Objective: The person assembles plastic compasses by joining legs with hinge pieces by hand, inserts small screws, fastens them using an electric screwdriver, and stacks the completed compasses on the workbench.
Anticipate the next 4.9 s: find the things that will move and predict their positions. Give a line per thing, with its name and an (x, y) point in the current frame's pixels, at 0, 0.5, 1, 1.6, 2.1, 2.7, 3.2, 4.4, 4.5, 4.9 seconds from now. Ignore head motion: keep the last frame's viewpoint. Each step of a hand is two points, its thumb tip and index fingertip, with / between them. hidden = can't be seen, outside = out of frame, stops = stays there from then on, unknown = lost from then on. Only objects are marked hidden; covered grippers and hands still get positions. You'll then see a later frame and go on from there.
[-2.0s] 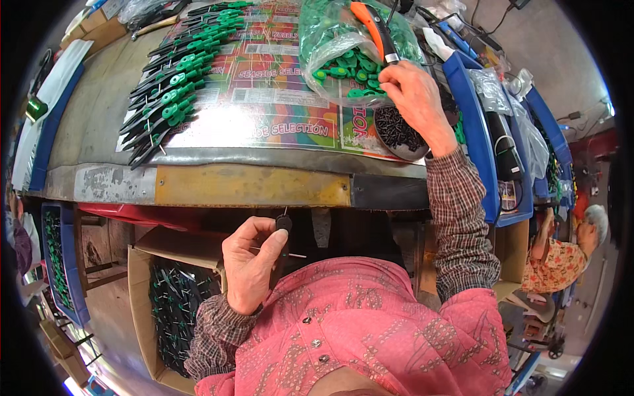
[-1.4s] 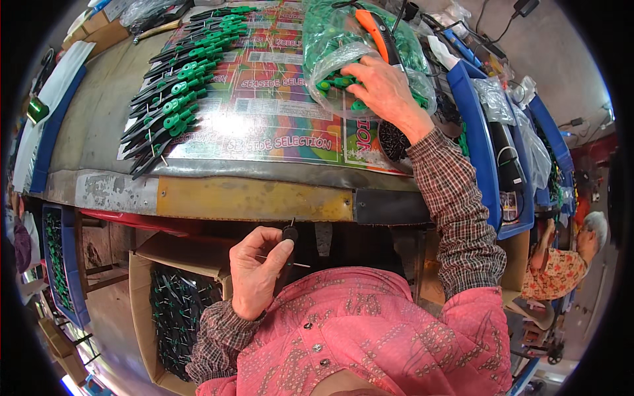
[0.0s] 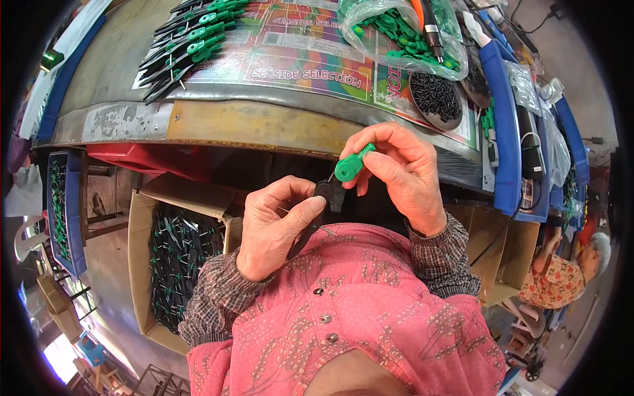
black compass legs: (315, 216) (316, 226) (313, 225) (316, 247) (314, 244) (314, 241) (314, 241) (318, 229) (319, 226) (310, 219)
green hinge piece: (351, 165) (346, 179) (339, 201) (337, 209) (334, 206) (333, 203) (333, 203) (333, 194) (334, 190) (326, 177)
left hand: (319, 201)/(321, 197) (324, 210)/(325, 206) (324, 219)/(323, 212) (329, 224)/(328, 223) (327, 219)/(327, 224) (325, 214)/(324, 219) (325, 214)/(324, 221) (326, 208)/(327, 209) (326, 205)/(327, 205) (321, 195)/(320, 191)
right hand: (368, 155)/(356, 145) (358, 167)/(345, 164) (348, 191)/(339, 185) (341, 198)/(335, 196) (340, 194)/(335, 195) (339, 191)/(332, 192) unknown

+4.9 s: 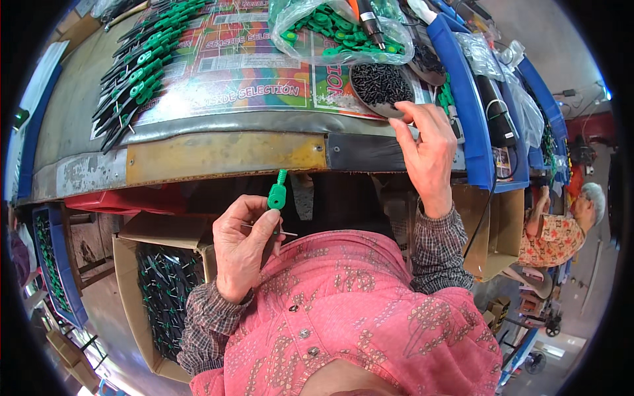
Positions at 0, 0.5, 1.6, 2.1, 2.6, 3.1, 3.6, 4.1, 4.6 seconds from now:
black compass legs: (270, 238) (263, 224) (286, 229) (286, 227) (274, 219) (281, 222) (278, 219) (278, 224) (281, 233)
green hinge piece: (277, 194) (267, 171) (290, 179) (290, 181) (286, 181) (289, 182) (281, 174) (283, 183) (285, 187)
small black screw: hidden hidden (313, 189) (291, 193) (284, 195) hidden hidden hidden hidden
left hand: (276, 212)/(275, 209) (266, 192)/(266, 188) (286, 200)/(285, 197) (288, 203)/(287, 199) (282, 204)/(278, 194) (286, 204)/(287, 199) (280, 201)/(282, 196) (280, 205)/(282, 201) (284, 207)/(284, 205)
right hand: (393, 124)/(399, 107) (392, 121)/(398, 104) (322, 190)/(324, 180) (298, 200)/(299, 190) (289, 199)/(291, 182) (286, 197)/(283, 187) (276, 191)/(277, 183) (278, 199)/(281, 193) (283, 183)/(277, 179)

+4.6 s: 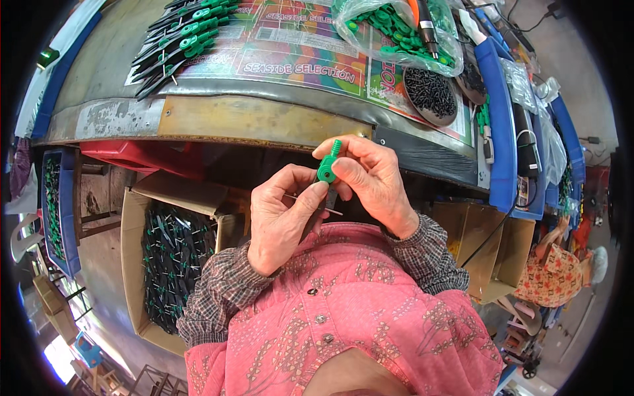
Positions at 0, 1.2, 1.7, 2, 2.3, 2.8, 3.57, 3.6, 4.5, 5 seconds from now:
black compass legs: (315, 213) (314, 213) (310, 212) (298, 209) (293, 202) (293, 195) (299, 203) (300, 204) (309, 213) (307, 217)
green hinge piece: (329, 167) (329, 171) (323, 166) (310, 166) (303, 159) (302, 156) (312, 165) (313, 165) (322, 174) (321, 174)
orange and black electric screwdriver: (423, 18) (423, 18) (423, 18) (423, 18) (423, 18) outside (481, 5) (485, 6) (528, 62) (510, 86)
left hand: (324, 187)/(323, 185) (320, 193)/(320, 191) (315, 189)/(314, 189) (303, 185)/(303, 185) (297, 177)/(297, 180) (296, 174)/(296, 175) (307, 182)/(307, 182) (308, 183)/(308, 183) (316, 193)/(315, 193) (315, 191)/(313, 192)
right hand: (331, 162)/(322, 158) (321, 183)/(321, 178) (319, 180)/(317, 172) (374, 104)/(375, 96) (419, 8)/(428, 3) outside outside outside (543, 46)/(494, 26) (536, 62)/(488, 44)

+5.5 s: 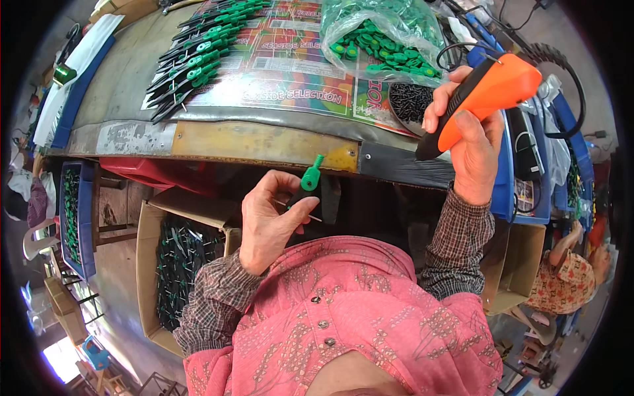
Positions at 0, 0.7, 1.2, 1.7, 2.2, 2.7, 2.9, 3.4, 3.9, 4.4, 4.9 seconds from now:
black compass legs: (299, 203) (284, 163) (277, 142) (279, 143) (282, 153) hidden hidden hidden hidden hidden hidden
green hinge piece: (311, 177) (309, 149) (303, 134) (301, 136) (311, 148) (309, 148) (307, 149) (304, 149) stops
orange and black electric screwdriver: (477, 102) (478, 99) (470, 90) (458, 85) (420, 84) (289, 57) (263, 57) (246, 66) (240, 59) (255, 52) (271, 51)
left hand: (312, 200)/(300, 191) (291, 169)/(287, 152) (282, 146)/(283, 131) (280, 154)/(286, 131) (293, 165)/(297, 147) (298, 168)/(296, 154) (300, 167)/(296, 156) (298, 169)/(293, 160) stops
right hand: (462, 110)/(451, 74) (456, 112)/(449, 78) (459, 114)/(448, 74) (427, 117)/(430, 90) (429, 120)/(434, 81) (345, 107)/(351, 64) (335, 99)/(339, 59) (318, 98)/(332, 61) (314, 126)/(312, 64) (285, 88)/(307, 64) (281, 97)/(302, 78)

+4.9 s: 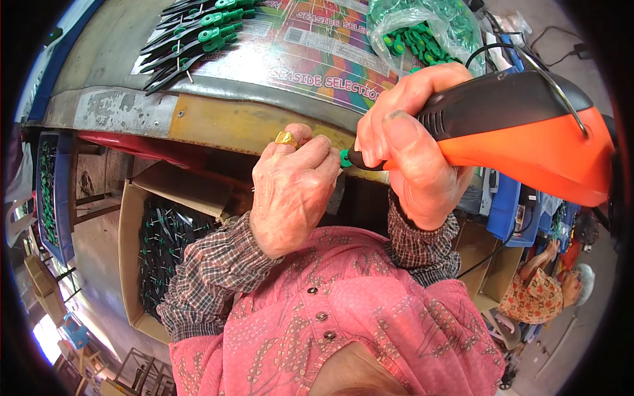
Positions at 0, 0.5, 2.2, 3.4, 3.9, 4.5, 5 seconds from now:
green hinge piece: (345, 158) (346, 164) (350, 63) stops
orange and black electric screwdriver: (495, 129) (495, 128) (510, 139) (512, 178) (501, 165) (501, 149) (507, 144)
black compass with green hinge: (189, 60) (189, 60) (201, 53) (329, 160) stops
left hand: (330, 173)/(327, 170) (330, 171)/(325, 170) (193, 35)/(196, 17) (326, 173)/(339, 152) (325, 174)/(333, 158) (328, 176)/(338, 160) (326, 170)/(330, 163)
right hand: (372, 115)/(400, 96) (382, 121)/(404, 88) (468, 130)/(468, 103) (484, 181)/(472, 120) (455, 163)/(453, 113) (387, 130)/(415, 109) (412, 142)/(427, 100)

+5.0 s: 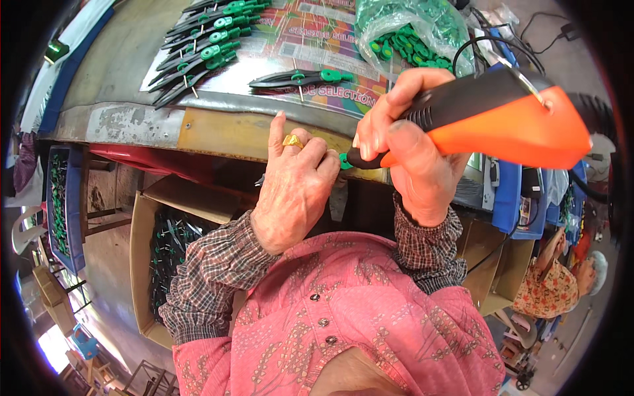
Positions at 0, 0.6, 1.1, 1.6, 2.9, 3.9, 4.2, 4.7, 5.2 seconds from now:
orange and black electric screwdriver: (477, 121) (510, 152) (507, 142) (494, 134) (495, 168) (476, 121) (477, 115) (480, 116) (497, 164)
black compass with green hinge: (325, 163) (331, 132) (306, 89) (296, 80) stops
black compass with green hinge: (193, 77) (193, 77) (193, 77) (196, 67) (329, 163) (324, 163) (325, 164) (325, 165) (326, 152)
left hand: (323, 172)/(326, 166) (325, 142)/(334, 128) (308, 98)/(313, 82) (201, 69)/(200, 48) (323, 173)/(333, 157) (325, 174)/(331, 160) (327, 177)/(334, 164) (328, 175)/(333, 163) (330, 163)/(334, 153)
right hand: (383, 129)/(398, 93) (452, 141)/(456, 100) (453, 123)/(466, 95) (445, 127)/(456, 96) (468, 171)/(453, 118) (375, 121)/(396, 96) (362, 120)/(385, 96) (368, 122)/(389, 95) (407, 162)/(426, 111)

